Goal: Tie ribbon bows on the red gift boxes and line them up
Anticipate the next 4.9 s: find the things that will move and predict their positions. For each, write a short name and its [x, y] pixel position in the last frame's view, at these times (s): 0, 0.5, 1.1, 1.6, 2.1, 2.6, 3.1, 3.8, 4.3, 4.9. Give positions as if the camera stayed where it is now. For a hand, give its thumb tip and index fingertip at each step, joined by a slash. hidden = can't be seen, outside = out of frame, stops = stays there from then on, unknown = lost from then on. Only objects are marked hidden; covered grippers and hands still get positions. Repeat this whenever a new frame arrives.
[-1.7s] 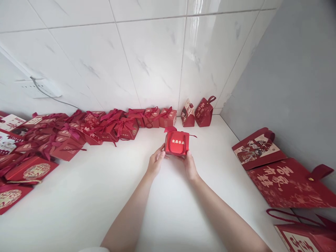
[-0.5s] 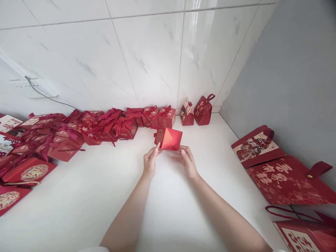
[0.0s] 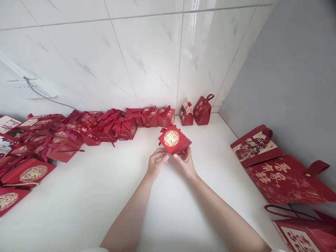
red gift box with ribbon bow: [174, 140] [157, 138] [167, 138] [167, 142] [165, 145] [160, 143] [166, 143] [165, 148] [168, 168] [172, 179]
left hand: [168, 156]/[168, 163] [155, 150]/[152, 148] [157, 150]/[149, 140] [158, 149]/[156, 145] [155, 150]/[159, 142] [151, 146]/[159, 141] [157, 148]/[163, 144] [152, 146]/[161, 143] [152, 147]/[153, 147] [161, 185]/[166, 158]
right hand: [175, 154]/[181, 144] [181, 151]/[184, 145] [178, 152]/[181, 140] [176, 156]/[177, 154] [173, 161]/[165, 156] [172, 158]/[174, 148] [178, 154]/[176, 143] [174, 155]/[174, 144] [185, 151]/[181, 149] [183, 168]/[170, 156]

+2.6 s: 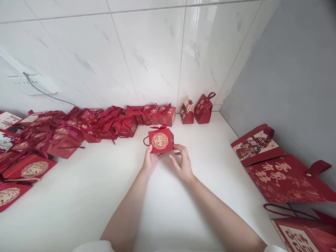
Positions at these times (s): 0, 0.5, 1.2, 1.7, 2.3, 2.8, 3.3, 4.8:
red gift box with ribbon bow: [161, 141] [166, 141] [165, 146] [168, 165] [172, 176] [166, 164] [168, 168] [169, 156]
left hand: [151, 144]/[159, 139] [157, 146]/[163, 142] [152, 143]/[161, 141] [152, 145]/[153, 145] [161, 182]/[166, 155] [153, 153]/[155, 153] [158, 159]/[157, 163] [159, 155]/[158, 159]
right hand: [172, 156]/[174, 146] [178, 152]/[176, 141] [174, 153]/[174, 142] [185, 149]/[182, 147] [183, 166]/[170, 154] [182, 151]/[179, 152] [181, 162]/[184, 164] [181, 154]/[182, 157]

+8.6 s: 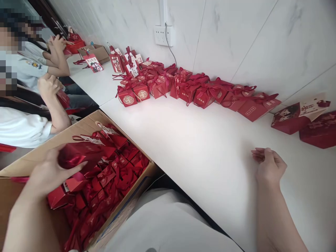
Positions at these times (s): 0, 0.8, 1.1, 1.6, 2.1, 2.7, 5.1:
red gift box with ribbon bow: [80, 157] [131, 154] [127, 149] [129, 150] hidden hidden hidden
red gift box with ribbon bow: [205, 94] [205, 94] [205, 94] [205, 94] [205, 94] [205, 94] [232, 132]
left hand: [90, 163]/[75, 144] [134, 160]/[130, 144] [130, 154]/[127, 141] [133, 154]/[130, 143] [125, 146]/[120, 133] [202, 73]/[201, 58] [233, 122]/[238, 122]
right hand: [267, 150]/[258, 150] [266, 149]/[257, 150] [264, 149]/[256, 150] [263, 149]/[255, 150] [260, 145]/[251, 147] [262, 143]/[251, 145] [229, 221]/[213, 206]

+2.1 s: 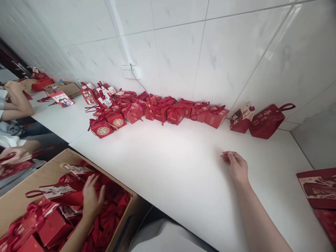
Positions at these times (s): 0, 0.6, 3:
red gift box with ribbon bow: [176, 115] [176, 115] [205, 145]
left hand: [104, 186]/[98, 172] [165, 103]/[161, 93] [200, 137]/[205, 136]
right hand: [229, 151]/[224, 154] [229, 149]/[223, 152] [211, 247]/[194, 235]

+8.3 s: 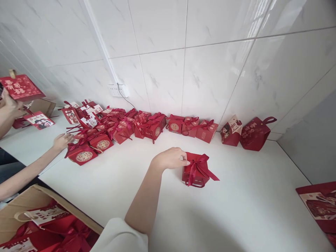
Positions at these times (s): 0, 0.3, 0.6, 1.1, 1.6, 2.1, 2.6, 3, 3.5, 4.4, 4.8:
red gift box with ribbon bow: [196, 170] [196, 171] [196, 171] [193, 168] [189, 167] [183, 161] [185, 158] [187, 157] [187, 158] [188, 161] [190, 161]
left hand: [191, 162]/[186, 165] [191, 161]/[185, 164] [191, 162]/[186, 161] [185, 153]/[184, 154] [190, 158]/[183, 159] [180, 144]/[174, 152] [186, 147]/[175, 152] [186, 152]/[176, 154] [190, 154]/[177, 154] [186, 147]/[183, 150] [193, 154]/[189, 153]

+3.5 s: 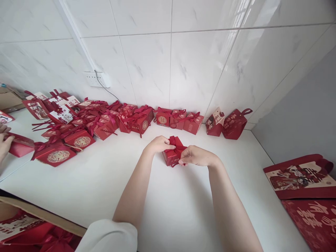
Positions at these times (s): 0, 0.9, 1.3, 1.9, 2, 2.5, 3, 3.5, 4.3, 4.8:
red gift box with ribbon bow: [174, 152] [175, 154] [176, 155] [175, 160] [173, 161] [173, 161] [175, 159] stops
left hand: [177, 148]/[165, 148] [172, 141]/[170, 144] [180, 148]/[176, 147] [172, 144]/[173, 142] [158, 133]/[160, 136] [168, 196]/[179, 197] [179, 152]/[178, 149] [178, 153]/[176, 153] [176, 146]/[175, 146] [176, 155]/[175, 153]
right hand: [181, 162]/[183, 167] [189, 153]/[188, 155] [187, 145]/[193, 152] [197, 145]/[197, 147] [202, 144]/[200, 146] [197, 143]/[197, 147] [183, 138]/[179, 142] [181, 148]/[183, 153] [179, 150]/[178, 163] [169, 159]/[161, 165]

